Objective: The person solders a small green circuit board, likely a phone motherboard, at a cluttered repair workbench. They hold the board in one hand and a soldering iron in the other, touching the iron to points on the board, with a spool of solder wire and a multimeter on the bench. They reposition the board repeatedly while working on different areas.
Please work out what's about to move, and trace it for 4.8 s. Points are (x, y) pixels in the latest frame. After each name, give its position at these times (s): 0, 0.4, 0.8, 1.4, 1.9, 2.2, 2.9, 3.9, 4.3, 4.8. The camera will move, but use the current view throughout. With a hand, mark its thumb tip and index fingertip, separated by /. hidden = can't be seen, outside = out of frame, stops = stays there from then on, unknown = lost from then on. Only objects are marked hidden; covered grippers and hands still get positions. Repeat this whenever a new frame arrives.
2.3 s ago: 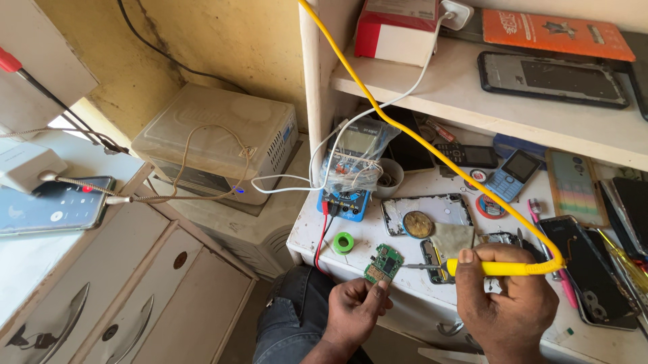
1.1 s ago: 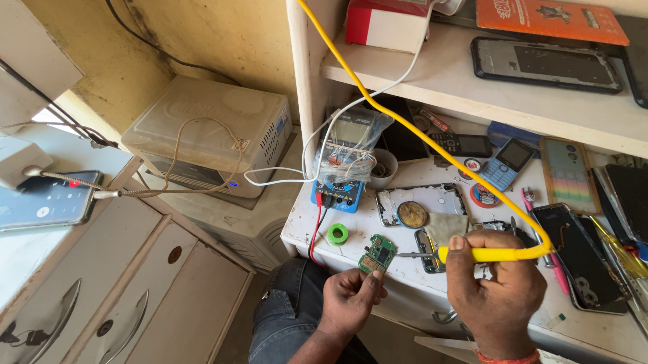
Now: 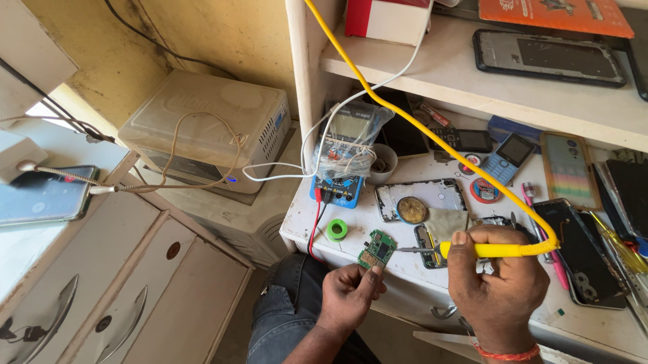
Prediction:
yellow soldering iron: (471, 251) (470, 251) (466, 250) (465, 248) (464, 249) (464, 250) (461, 245) (463, 267) stops
right hand: (458, 235)/(473, 236) (458, 235)/(471, 236) (454, 234)/(469, 237) (453, 232)/(467, 234) (453, 233)/(467, 234) (453, 233)/(468, 236) (450, 232)/(464, 234) (449, 262)/(461, 259) stops

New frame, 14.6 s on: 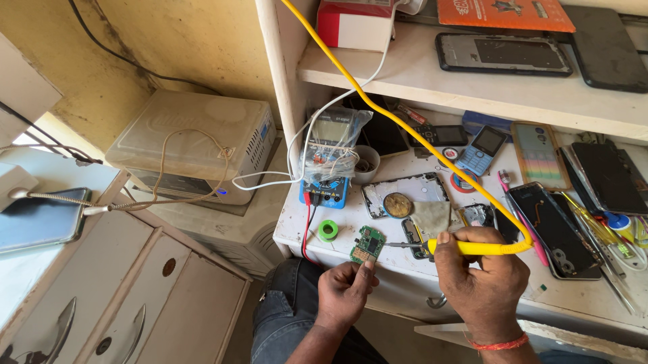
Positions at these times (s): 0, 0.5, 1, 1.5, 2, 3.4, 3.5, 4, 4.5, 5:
yellow soldering iron: (455, 247) (455, 250) (456, 254) (453, 250) (452, 252) (445, 255) (445, 255) (448, 250) (443, 254) (450, 258)
right hand: (443, 236)/(455, 240) (443, 237)/(455, 244) (441, 241)/(454, 249) (439, 236)/(447, 250) (437, 237)/(444, 250) (428, 238)/(440, 252) (427, 237)/(439, 251) (429, 229)/(451, 258) (424, 236)/(444, 259) (432, 239)/(446, 258)

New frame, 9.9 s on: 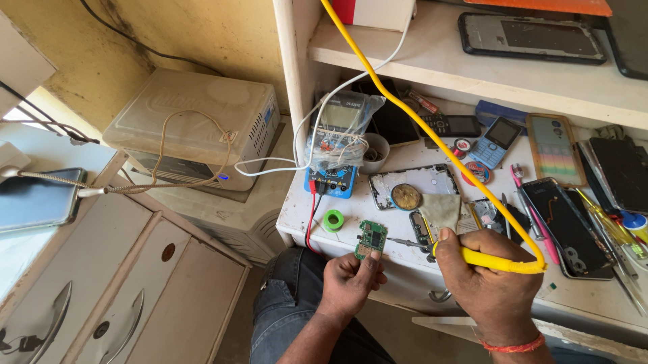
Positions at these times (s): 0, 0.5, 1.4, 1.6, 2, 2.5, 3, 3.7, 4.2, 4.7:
small green circuit board: (372, 241) (371, 241) (371, 241) (370, 241) (371, 240) (371, 240) (368, 240) (391, 242) (395, 240) (399, 241)
yellow soldering iron: (462, 255) (458, 255) (458, 255) (458, 254) (461, 253) (465, 251) (472, 252) (459, 232) stops
left hand: (376, 254)/(380, 273) (376, 254)/(379, 273) (376, 255)/(378, 274) (376, 255)/(379, 273) (375, 254)/(380, 273) (373, 252)/(380, 270) (368, 250)/(376, 270) (393, 270)/(408, 283) (401, 269)/(416, 282) (409, 273)/(425, 281)
right hand: (445, 233)/(457, 252) (441, 232)/(453, 253) (441, 234)/(454, 254) (441, 233)/(454, 253) (444, 231)/(457, 251) (449, 231)/(460, 251) (458, 233)/(465, 248) (506, 222)/(487, 219) stops

